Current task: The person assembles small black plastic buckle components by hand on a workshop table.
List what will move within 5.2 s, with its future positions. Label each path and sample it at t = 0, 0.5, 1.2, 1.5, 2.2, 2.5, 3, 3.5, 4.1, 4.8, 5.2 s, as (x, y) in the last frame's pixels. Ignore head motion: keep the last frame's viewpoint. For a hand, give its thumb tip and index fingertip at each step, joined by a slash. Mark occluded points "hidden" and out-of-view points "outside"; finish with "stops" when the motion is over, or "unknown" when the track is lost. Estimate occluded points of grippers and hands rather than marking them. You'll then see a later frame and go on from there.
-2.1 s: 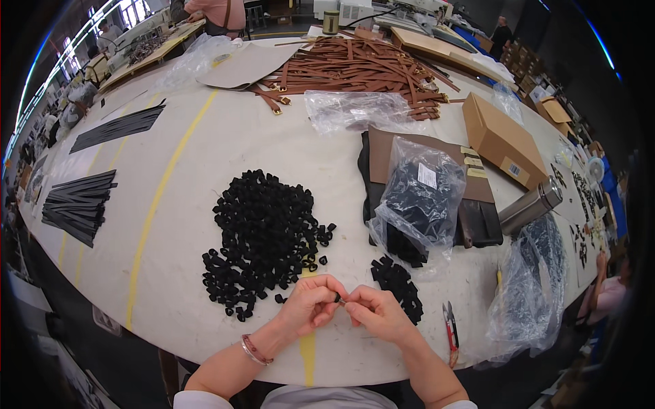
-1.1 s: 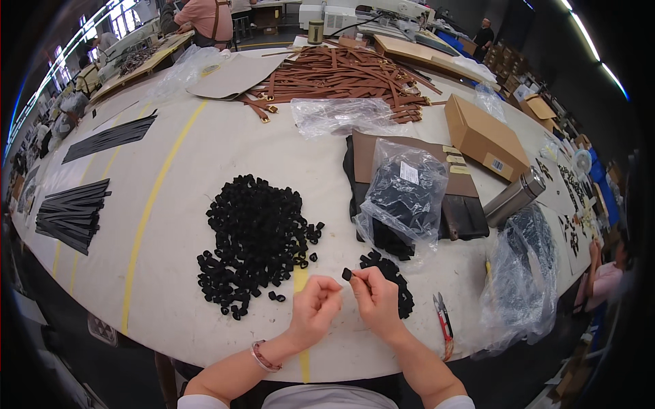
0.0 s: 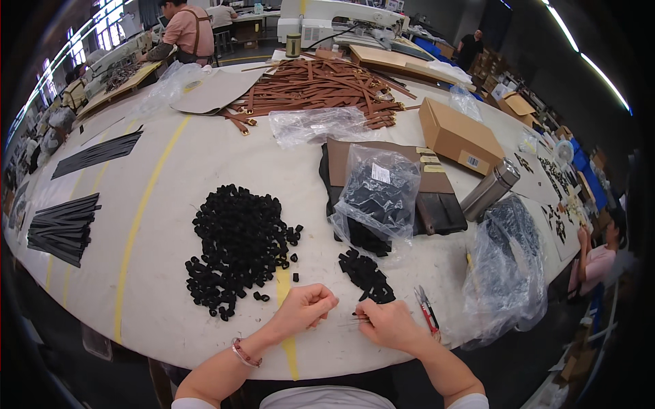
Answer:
metal tweezers: (361, 315) (350, 299) (351, 292) (351, 296) (361, 295) (358, 294) (349, 300) (336, 293) (330, 306) (329, 314) (330, 294)
small black loop: (352, 307) (334, 297) (334, 290) (336, 291) (337, 304) (335, 312) (333, 315) (325, 294) (321, 302) (324, 311) (324, 292)
left hand: (333, 299)/(331, 303) (325, 290)/(330, 302) (328, 292)/(326, 299) (332, 298)/(328, 302) (335, 308)/(333, 308) (331, 315)/(331, 313) (328, 317)/(326, 313) (323, 295)/(326, 289) (318, 299)/(321, 297) (322, 306)/(328, 306) (317, 299)/(322, 296)
right hand: (363, 321)/(363, 313) (338, 304)/(337, 295) (339, 296)/(336, 291) (341, 296)/(342, 292) (343, 299)/(343, 293) (341, 311)/(339, 304) (333, 321)/(337, 316) (343, 296)/(336, 302) (333, 308)/(332, 312) (333, 321)/(333, 322) (329, 294)/(333, 294)

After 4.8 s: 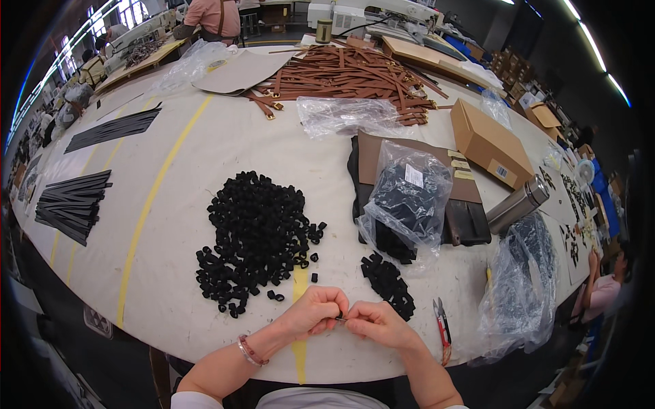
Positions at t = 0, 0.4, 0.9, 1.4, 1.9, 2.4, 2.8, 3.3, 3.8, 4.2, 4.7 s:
metal tweezers: (345, 319) (349, 300) (357, 336) (355, 348) (407, 319) (393, 319) (375, 344) (382, 331) (381, 332) (371, 341) (369, 338)
small black loop: (340, 316) (343, 298) (347, 337) (345, 347) (273, 291) hidden hidden hidden hidden hidden hidden
small black loop: hidden hidden hidden hidden hidden (381, 321) (360, 337) (360, 345) (356, 337) (353, 345) (356, 337)
left hand: (338, 311)/(344, 312) (335, 305)/(341, 302) (333, 330)/(346, 349) (334, 344)/(346, 352) (281, 291)/(288, 305) (361, 333)/(367, 328) (350, 327)/(352, 334) (353, 340)/(353, 340) (347, 330)/(351, 332) (350, 334)/(350, 337) (350, 342)/(346, 344)
right hand: (348, 327)/(348, 328) (348, 300)/(352, 300) (355, 337)/(362, 332) (351, 352)/(355, 347) (401, 322)/(410, 316) (381, 329)/(377, 324) (362, 343)/(360, 328) (369, 343)/(363, 345) (362, 337)/(358, 332) (360, 345)/(356, 345) (361, 338)/(364, 334)

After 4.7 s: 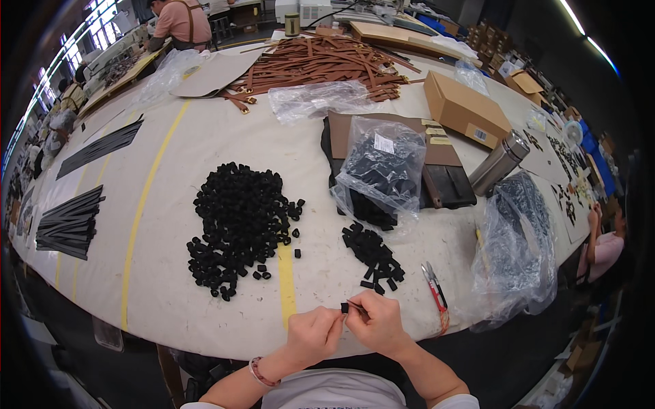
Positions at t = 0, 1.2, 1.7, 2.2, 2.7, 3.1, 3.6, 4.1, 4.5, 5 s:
metal tweezers: (358, 308) (359, 309) (341, 312) (343, 324) (346, 295) (345, 312) (331, 314) (384, 290) (379, 290) (363, 295)
small black loop: (345, 308) (339, 312) (328, 310) (330, 321) (336, 292) (335, 314) (320, 312) hidden hidden hidden
small black loop: (366, 284) (366, 284) (366, 284) (366, 284) (366, 284) (366, 284) (366, 284) (366, 284) (366, 284) (352, 291)
left hand: (339, 313)/(336, 316) (336, 310)/(334, 308) (324, 309)/(331, 307) (325, 317)/(334, 316) (348, 336)/(361, 337) (324, 308)/(338, 320) (308, 308)/(320, 320) (304, 296)/(312, 302) (336, 303)/(339, 299) (332, 300)/(336, 293)
right hand: (351, 309)/(353, 305) (343, 312)/(346, 310) (346, 319)/(340, 322) (343, 330)/(339, 330) (340, 303)/(341, 300) (348, 313)/(350, 305) (334, 324)/(337, 313) (385, 292)/(387, 287) (377, 293)/(378, 285) (355, 297)/(364, 291)

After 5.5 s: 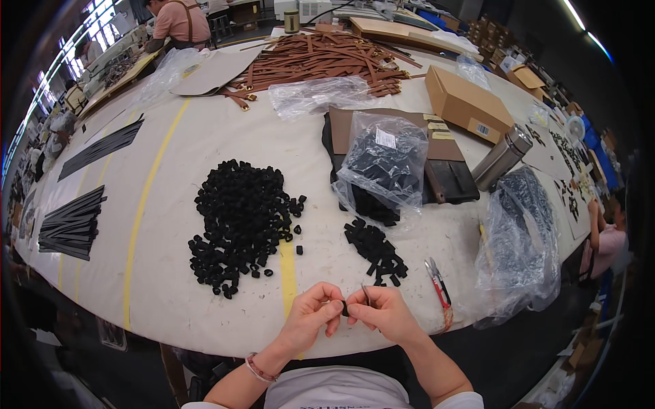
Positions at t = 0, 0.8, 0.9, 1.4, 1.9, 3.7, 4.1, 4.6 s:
metal tweezers: (366, 298) (353, 316) (350, 326) (364, 307) (350, 301) (348, 301) (371, 294) (377, 288)
small black loop: (344, 309) (344, 309) (344, 312) (346, 316) hidden (339, 302) (295, 284) hidden
left hand: (338, 302)/(338, 302) (340, 309)/(339, 313) (339, 307)/(338, 311) (342, 323)/(342, 320) (334, 307)/(334, 307) (328, 305)/(339, 316) (284, 285)/(297, 295) (312, 296)/(321, 303)
right hand: (351, 307)/(347, 308) (350, 310)/(353, 305) (350, 312)/(351, 309) (352, 313)/(349, 308) (341, 305)/(345, 301) (354, 305)/(355, 298) (364, 300)/(368, 289) (379, 290)/(381, 284)

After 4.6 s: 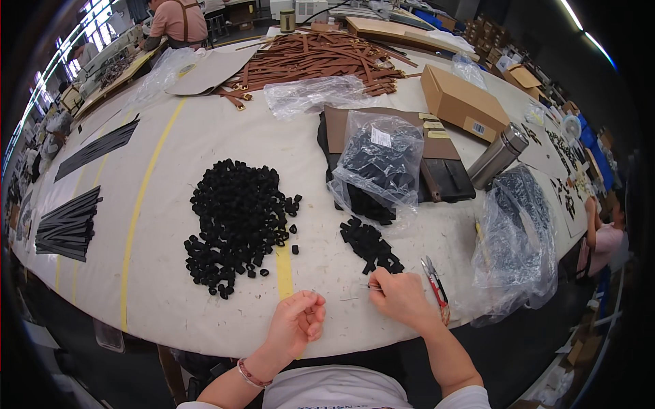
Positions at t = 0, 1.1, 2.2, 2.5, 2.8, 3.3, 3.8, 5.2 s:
metal tweezers: (374, 287) (366, 306) (367, 307) (360, 313) (357, 311) (365, 291) (362, 296) (343, 312)
small black loop: hidden (350, 318) (344, 321) (344, 328) (345, 321) (347, 309) (348, 299) (332, 308)
left hand: (309, 295)/(318, 302) (341, 312)/(345, 313) (341, 324)/(340, 325) (338, 331)/(339, 328) (339, 321)/(338, 317) (346, 307)/(348, 295) (342, 299)/(344, 296) (326, 308)/(336, 303)
right hand: (376, 289)/(378, 283) (355, 319)/(354, 316) (351, 321)/(353, 315) (349, 328)/(348, 325) (343, 322)/(350, 321) (367, 296)/(360, 297) (362, 303)/(354, 299) (351, 314)/(344, 320)

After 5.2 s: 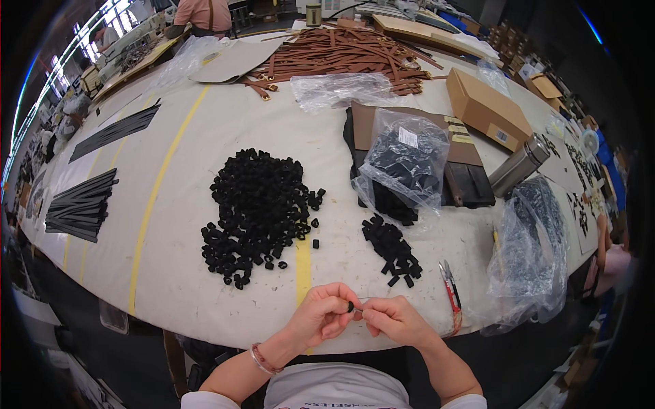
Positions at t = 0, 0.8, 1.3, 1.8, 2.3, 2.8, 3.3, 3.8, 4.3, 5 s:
metal tweezers: (359, 310) (355, 315) (349, 297) (361, 288) (360, 288) (339, 274) (309, 348) (302, 344) (306, 355) (312, 348)
small black loop: (350, 306) (349, 310) (349, 299) (349, 287) (349, 288) (311, 267) hidden hidden hidden hidden
left hand: (344, 305)/(353, 301) (346, 310)/(354, 309) (335, 297)/(343, 289) (340, 282)/(349, 299) (337, 282)/(341, 290) (303, 263)/(307, 277) (288, 231)/(296, 253) (298, 218)/(307, 239) (300, 215)/(312, 239) (309, 216)/(318, 245)
right hand: (368, 312)/(359, 318) (363, 319)/(359, 323) (351, 304)/(349, 301) (363, 290)/(367, 284) (357, 292)/(361, 289) (344, 285)/(349, 280) (302, 352)/(302, 345) (291, 350)/(294, 339) (299, 351)/(302, 347) (301, 355)/(300, 346)

